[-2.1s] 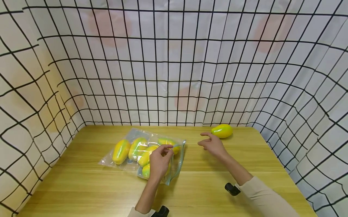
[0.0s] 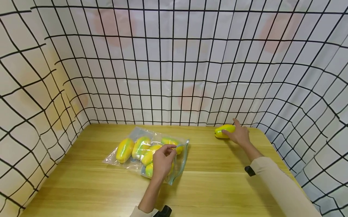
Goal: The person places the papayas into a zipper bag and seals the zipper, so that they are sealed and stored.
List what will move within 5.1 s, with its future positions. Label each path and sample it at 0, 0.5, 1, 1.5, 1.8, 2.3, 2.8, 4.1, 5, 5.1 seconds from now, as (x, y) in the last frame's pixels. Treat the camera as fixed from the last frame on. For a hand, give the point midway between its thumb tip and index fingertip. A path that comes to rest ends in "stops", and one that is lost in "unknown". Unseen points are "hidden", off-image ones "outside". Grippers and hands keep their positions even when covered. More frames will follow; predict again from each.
yellow-green papaya: (225, 131) (224, 131) (224, 131) (223, 133) (223, 134) (223, 134) (224, 135) (206, 146) (196, 156) (196, 157)
right hand: (231, 124) (229, 125) (228, 127) (228, 130) (226, 130) (226, 131) (228, 133) (209, 143) (199, 152) (199, 153)

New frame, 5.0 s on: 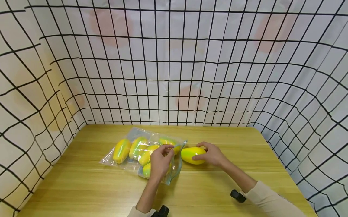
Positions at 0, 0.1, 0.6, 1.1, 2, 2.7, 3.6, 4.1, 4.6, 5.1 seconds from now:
yellow-green papaya: (193, 156) (193, 156) (193, 156) (190, 157) (188, 157) (186, 156) (180, 154) (175, 150) (173, 148) (170, 146)
right hand: (196, 152) (196, 153) (196, 152) (193, 153) (192, 154) (192, 155) (184, 152) stops

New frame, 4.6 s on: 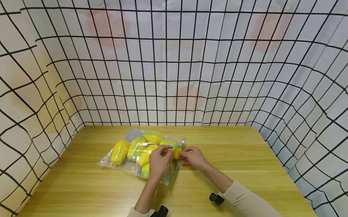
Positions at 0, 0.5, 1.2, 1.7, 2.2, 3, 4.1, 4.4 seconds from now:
yellow-green papaya: (171, 148) (169, 146) (166, 143) (164, 142) (163, 142) (168, 146) stops
left hand: (175, 149) (175, 149) (175, 149) (175, 149) (175, 149) (174, 148) (177, 143) (181, 133)
right hand: (183, 152) (182, 150) (182, 148) (181, 147) (179, 145) (183, 147) (189, 146) (190, 144)

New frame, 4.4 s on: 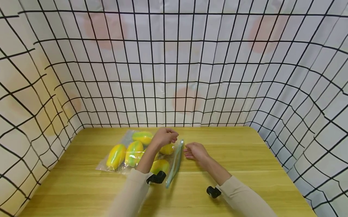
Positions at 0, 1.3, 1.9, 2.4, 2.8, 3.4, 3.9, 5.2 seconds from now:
right hand: (189, 145) (185, 143) (182, 142) (182, 141) (182, 142) (182, 142) (181, 148) (181, 150)

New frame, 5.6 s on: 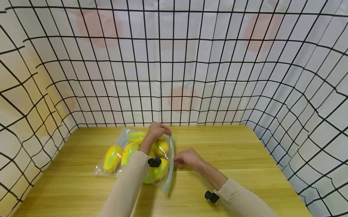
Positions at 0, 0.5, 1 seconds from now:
right hand: (175, 159) (175, 168) (174, 183)

